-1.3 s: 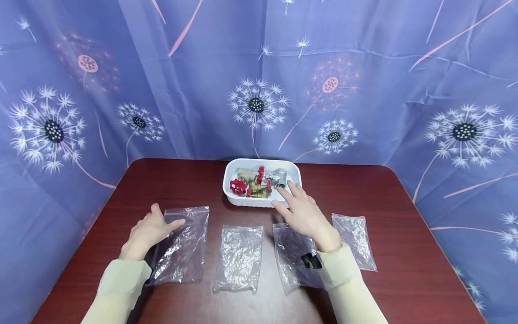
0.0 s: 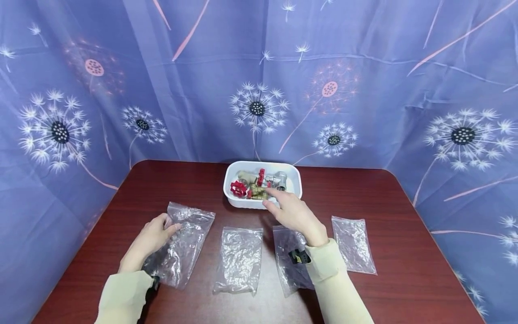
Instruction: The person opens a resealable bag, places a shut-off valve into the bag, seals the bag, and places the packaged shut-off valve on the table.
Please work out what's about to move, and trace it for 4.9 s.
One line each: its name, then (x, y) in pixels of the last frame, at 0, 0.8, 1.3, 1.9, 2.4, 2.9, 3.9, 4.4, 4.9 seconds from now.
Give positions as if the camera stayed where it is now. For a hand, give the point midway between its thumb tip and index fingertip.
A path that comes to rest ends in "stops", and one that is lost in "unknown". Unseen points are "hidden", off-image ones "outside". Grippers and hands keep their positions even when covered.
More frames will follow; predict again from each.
clear resealable plastic bag: (180, 244) (196, 227) (206, 224) (205, 227) (202, 228) (201, 227) (204, 222) (202, 220) (200, 219)
left hand: (177, 228) (199, 212) (207, 210) (211, 209) (212, 208) (214, 209) (206, 208) (202, 205) (201, 202)
right hand: (266, 195) (237, 190) (227, 194) (226, 200) (220, 205) (220, 202) (232, 189) (258, 168) (275, 165)

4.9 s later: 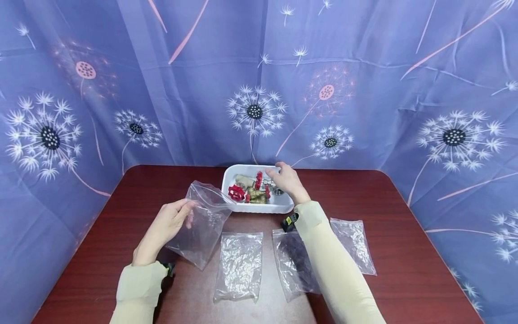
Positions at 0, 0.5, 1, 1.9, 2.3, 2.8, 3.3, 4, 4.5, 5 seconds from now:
silver shut-off valve with red handwheel: (271, 183) (271, 183) (273, 183) (272, 184) (270, 183) (270, 179) (270, 169) (257, 177) (243, 185) (242, 189)
right hand: (273, 167) (275, 171) (278, 183) (274, 187) (275, 181) (277, 173) (278, 163) (262, 172) (248, 180) (245, 185)

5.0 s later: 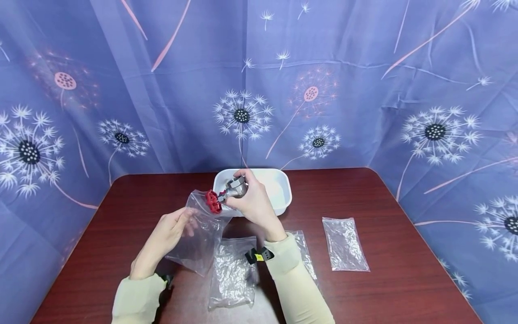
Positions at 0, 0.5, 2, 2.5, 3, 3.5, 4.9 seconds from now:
clear resealable plastic bag: (197, 233) (201, 235) (196, 238) (190, 240) (186, 240) (187, 243) (177, 233)
silver shut-off valve with red handwheel: (227, 193) (226, 196) (215, 203) (206, 208) (203, 209) (203, 213) (194, 218)
left hand: (199, 214) (201, 212) (199, 209) (196, 211) (196, 208) (197, 208) (190, 197)
right hand: (234, 189) (230, 192) (216, 196) (205, 203) (207, 204) (205, 205) (196, 211)

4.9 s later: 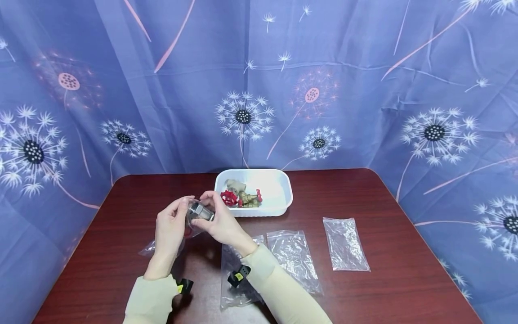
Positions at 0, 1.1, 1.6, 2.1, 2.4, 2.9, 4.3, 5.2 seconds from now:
clear resealable plastic bag: (180, 232) (185, 230) (186, 229) (192, 230) (194, 231) (194, 229) (184, 226) (188, 237)
silver shut-off valve with red handwheel: (197, 218) (197, 221) (198, 222) (199, 225) (198, 237) (197, 235) (187, 235) (197, 247)
left hand: (192, 197) (194, 198) (193, 199) (195, 201) (192, 200) (187, 198) (166, 197) (173, 213)
right hand: (198, 211) (192, 217) (196, 214) (198, 218) (199, 214) (201, 215) (209, 213) (215, 210)

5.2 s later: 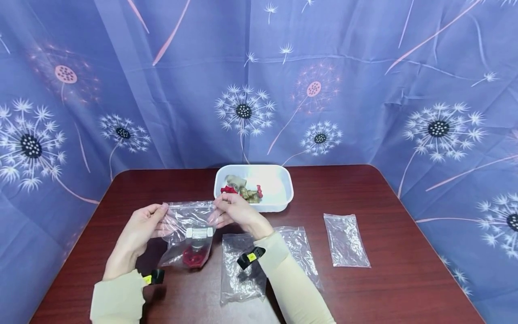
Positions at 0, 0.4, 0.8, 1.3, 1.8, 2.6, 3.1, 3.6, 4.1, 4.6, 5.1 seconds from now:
clear resealable plastic bag: (188, 233) (190, 233) (193, 233) (195, 244) (191, 237) (189, 239) (191, 239) (193, 243) (187, 236) stops
left hand: (173, 210) (176, 207) (179, 206) (182, 210) (184, 209) (184, 209) (185, 209) (185, 210) (187, 210) (188, 212) (190, 213)
right hand: (215, 206) (214, 206) (204, 212) (187, 215) (187, 215) (188, 212) (189, 212) (189, 211) (192, 213) stops

